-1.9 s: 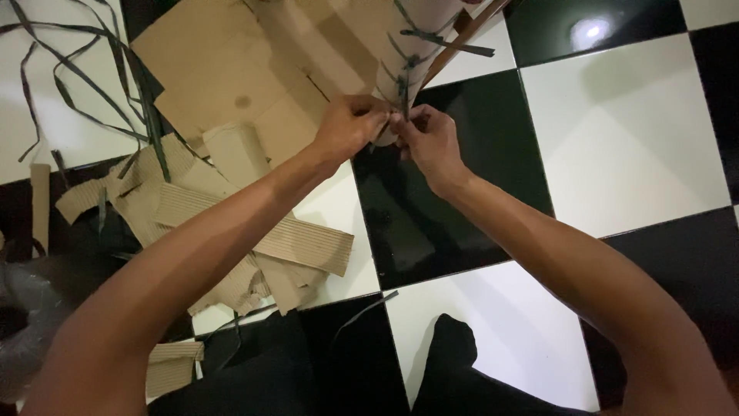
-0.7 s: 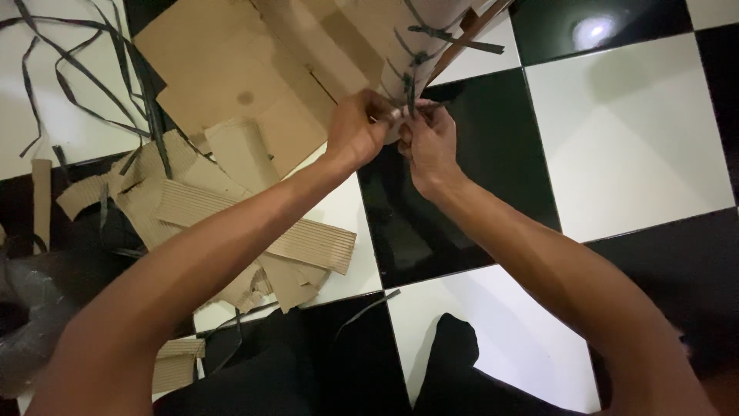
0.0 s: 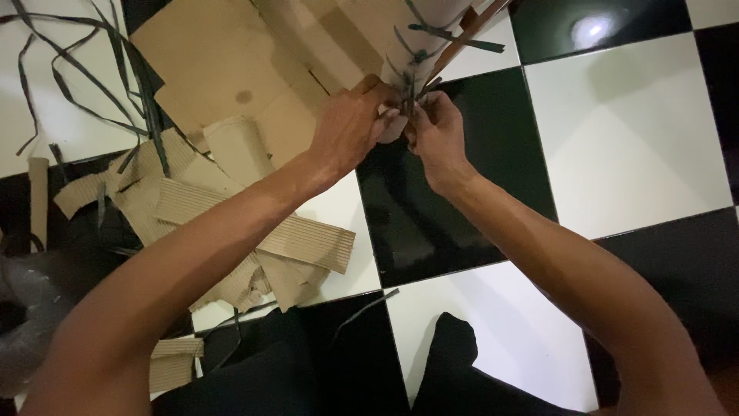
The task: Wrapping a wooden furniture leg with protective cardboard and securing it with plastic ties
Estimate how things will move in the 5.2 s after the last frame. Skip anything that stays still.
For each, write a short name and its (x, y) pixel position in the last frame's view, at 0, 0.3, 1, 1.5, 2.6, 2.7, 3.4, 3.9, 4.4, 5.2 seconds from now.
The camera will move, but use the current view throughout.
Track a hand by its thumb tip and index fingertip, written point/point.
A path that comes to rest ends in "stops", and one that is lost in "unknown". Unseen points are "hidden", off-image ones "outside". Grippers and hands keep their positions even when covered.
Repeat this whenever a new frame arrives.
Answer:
black plastic tie: hidden hidden hidden hidden hidden hidden (109, 128) (358, 148) (483, 131) (426, 147)
left hand: (395, 114)/(394, 99) (392, 112)/(390, 109) (386, 99)/(384, 74) (385, 113)/(384, 94) (146, 152)/(143, 156) (100, 166)/(98, 175) (132, 139)/(121, 157) (359, 155)/(368, 142) (356, 155)/(342, 125) (350, 110)/(366, 71)
right hand: (416, 103)/(416, 108) (416, 104)/(416, 113) (426, 107)/(426, 108) (425, 109)/(424, 112) (506, 117)/(502, 101) (494, 114)/(490, 104) (411, 194)/(420, 195) (359, 176)/(354, 185) (484, 147)/(481, 157) (405, 97)/(394, 92)

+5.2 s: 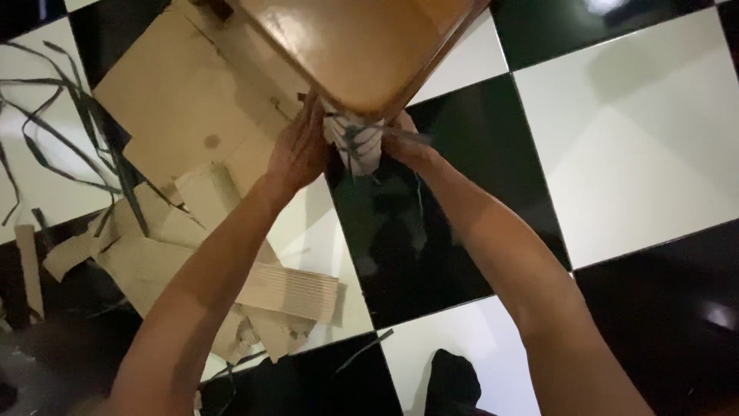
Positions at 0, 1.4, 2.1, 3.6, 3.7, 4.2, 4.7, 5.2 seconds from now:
black plastic tie: (412, 164) (371, 169) (367, 157) (370, 166) (372, 170) (369, 173) (373, 151) (376, 154)
left hand: (320, 136)/(330, 93) (329, 178)/(323, 178) (367, 195)/(359, 199) (362, 164)/(353, 168) (366, 165)/(359, 170) (367, 168)/(372, 168) (336, 132)/(339, 136) (333, 136)/(336, 136)
right hand: (386, 108)/(373, 104) (388, 165)/(396, 163) (372, 156)/(383, 156) (371, 170)/(383, 179) (371, 173)/(384, 183) (368, 181)/(377, 191) (409, 158)/(411, 164) (420, 154)/(418, 159)

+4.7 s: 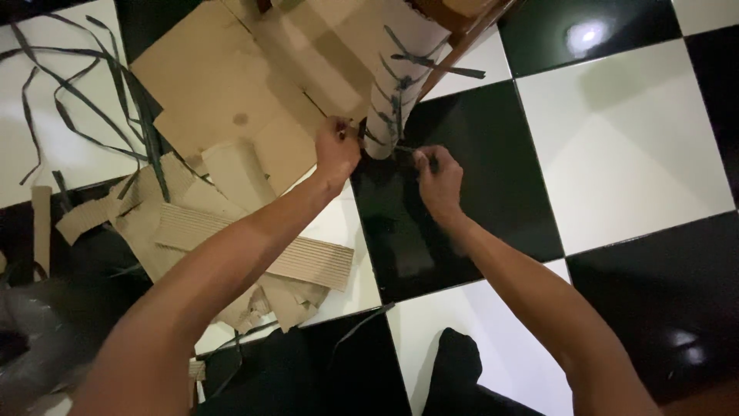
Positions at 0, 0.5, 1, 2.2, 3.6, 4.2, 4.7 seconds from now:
left hand: (352, 125)/(353, 129) (350, 128)/(352, 128) (364, 140)/(364, 135) (379, 143)/(379, 151) (395, 155)/(379, 151) (390, 147)/(378, 143) (387, 148)/(376, 143)
right hand: (417, 150)/(418, 156) (426, 148)/(425, 152) (391, 157)/(399, 141) (380, 157)/(380, 169) (382, 157)/(377, 164) (390, 145)/(385, 158) (397, 141)/(392, 150)

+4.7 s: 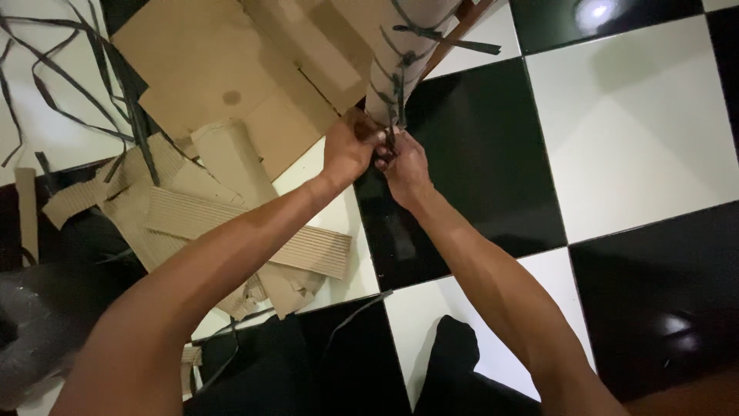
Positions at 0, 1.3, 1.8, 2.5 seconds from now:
left hand: (384, 134)/(373, 129) (315, 150)/(311, 138) (263, 118)/(259, 99) outside
right hand: (395, 127)/(389, 137) (446, 150)/(446, 152) (516, 74)/(519, 72) outside

